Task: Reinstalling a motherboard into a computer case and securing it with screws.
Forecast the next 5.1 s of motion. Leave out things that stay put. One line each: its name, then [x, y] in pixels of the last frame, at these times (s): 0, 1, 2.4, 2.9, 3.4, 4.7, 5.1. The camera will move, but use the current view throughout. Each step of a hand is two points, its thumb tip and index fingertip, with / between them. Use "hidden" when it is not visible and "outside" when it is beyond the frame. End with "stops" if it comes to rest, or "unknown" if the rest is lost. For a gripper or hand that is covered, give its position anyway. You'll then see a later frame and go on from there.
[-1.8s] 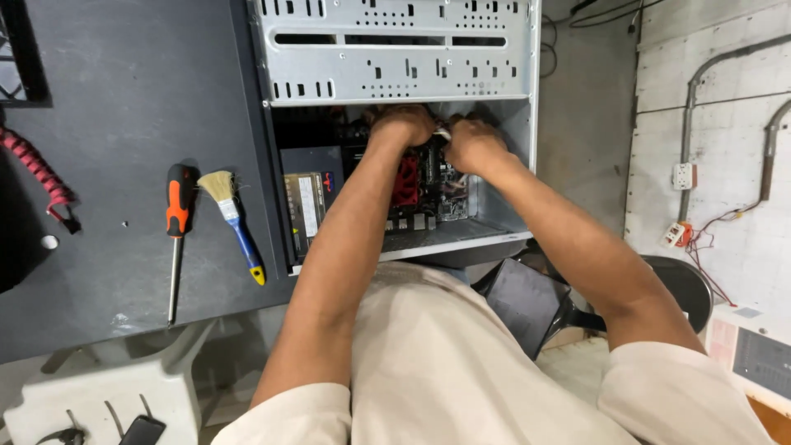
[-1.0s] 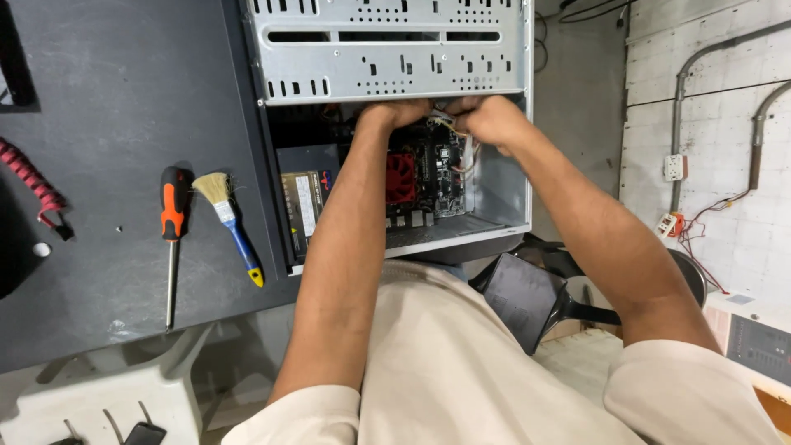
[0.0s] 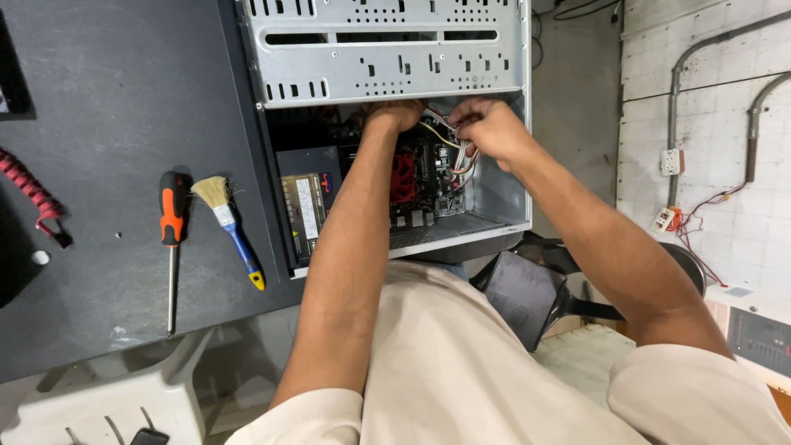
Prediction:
bundle of multicolored wires: [455, 138] [449, 142] [470, 160] [483, 167] [474, 160] [461, 162] [464, 167]
left hand: [418, 115]/[408, 113] [418, 118]/[408, 112] [418, 130]/[409, 121] [417, 132]/[408, 122] [414, 130]/[406, 119] [421, 147]/[414, 134] [409, 144]/[401, 131]
right hand: [453, 134]/[450, 119] [451, 130]/[454, 121] [502, 83]/[483, 70] [452, 123]/[465, 114] [435, 119]/[450, 119] [460, 180]/[462, 182] [472, 190]/[464, 198]

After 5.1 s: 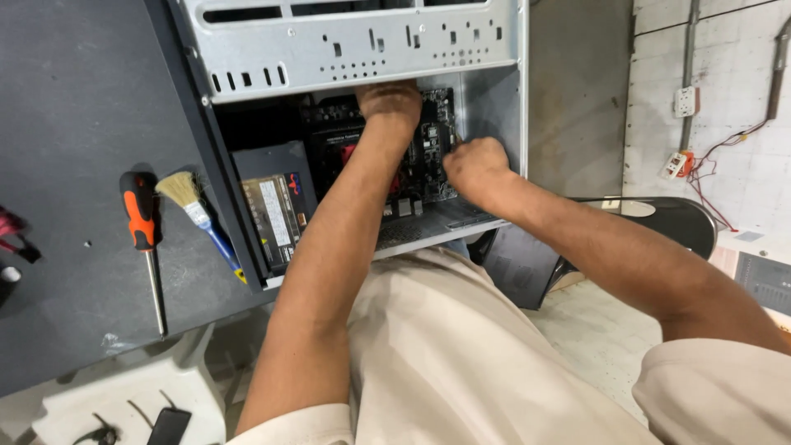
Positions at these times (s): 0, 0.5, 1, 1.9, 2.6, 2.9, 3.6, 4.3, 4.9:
black motherboard with red fan: [386, 156] [384, 158] [381, 158] [381, 155] [380, 156] [374, 157] [378, 154] [385, 149] [374, 173]
bundle of multicolored wires: [455, 143] [451, 145] [448, 148] [448, 140] [449, 157] [451, 168] stops
left hand: [393, 123]/[383, 108] [363, 105]/[344, 96] [372, 111]/[354, 106] [373, 105]/[362, 108] [390, 115]/[386, 107] [383, 127]/[387, 115] [441, 147]/[451, 145] [397, 97]/[407, 76] [406, 139]/[404, 121]
right hand: [465, 168]/[457, 175] [455, 168]/[443, 155] [457, 178]/[455, 171] [451, 159]/[446, 148] [457, 179]/[455, 174] [485, 104]/[468, 98] [498, 89]/[493, 85] [512, 129]/[539, 87] [494, 143]/[502, 115]

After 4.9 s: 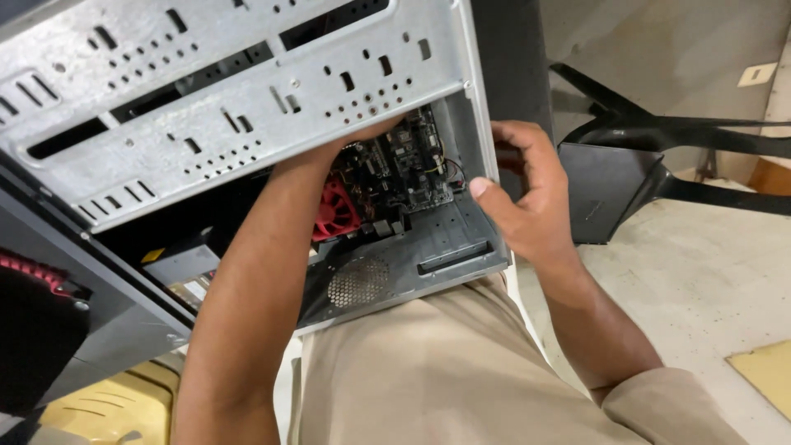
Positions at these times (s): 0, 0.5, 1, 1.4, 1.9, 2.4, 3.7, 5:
black motherboard with red fan: [365, 173] [371, 174] [348, 168] [343, 167] [365, 152] [355, 173] [360, 168] [347, 182]
bundle of multicolored wires: [454, 171] [454, 171] [454, 171] [454, 171] [454, 171] [454, 171] [464, 151] [416, 135]
left hand: [398, 123]/[394, 95] [451, 103]/[446, 71] [422, 124]/[420, 101] [388, 140]/[394, 103] [346, 104]/[327, 81] [368, 123]/[375, 154] [369, 114]/[376, 148] [382, 122]/[389, 144]
right hand: [472, 180]/[490, 129] [486, 208]/[497, 173] [398, 193]/[400, 172] [435, 21]/[434, 7] [394, 78]/[419, 79] [416, 88]/[428, 102] [426, 59]/[424, 68] [416, 174]/[416, 142]

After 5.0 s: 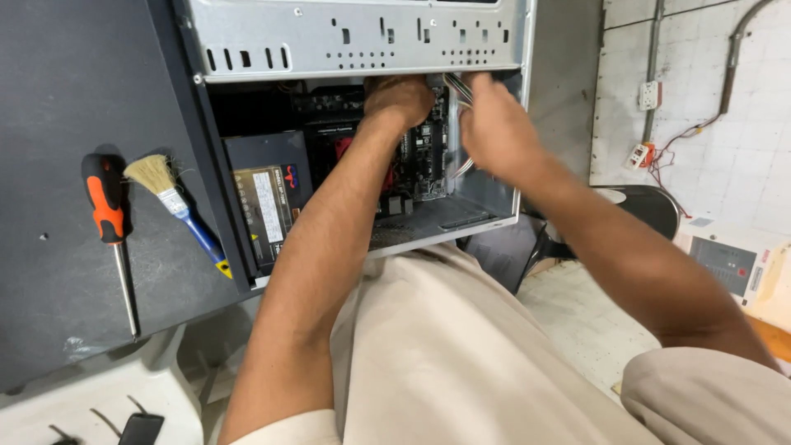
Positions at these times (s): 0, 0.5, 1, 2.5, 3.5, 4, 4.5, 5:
bundle of multicolored wires: [460, 99] [452, 152] [456, 154] [465, 150] [457, 150] [456, 154] [459, 149] [458, 165]
left hand: [423, 96]/[424, 115] [424, 94]/[423, 119] [422, 89]/[427, 108] [425, 93]/[428, 106] [432, 103]/[445, 83] [428, 106]/[438, 90] [421, 108]/[425, 100] [430, 114]/[427, 114]
right hand: [469, 116]/[464, 99] [453, 107]/[454, 114] [461, 102]/[462, 104] [459, 100]/[464, 102] [458, 200]/[465, 181] [463, 211]/[455, 180] [456, 182]/[456, 176] [456, 189]/[455, 179]

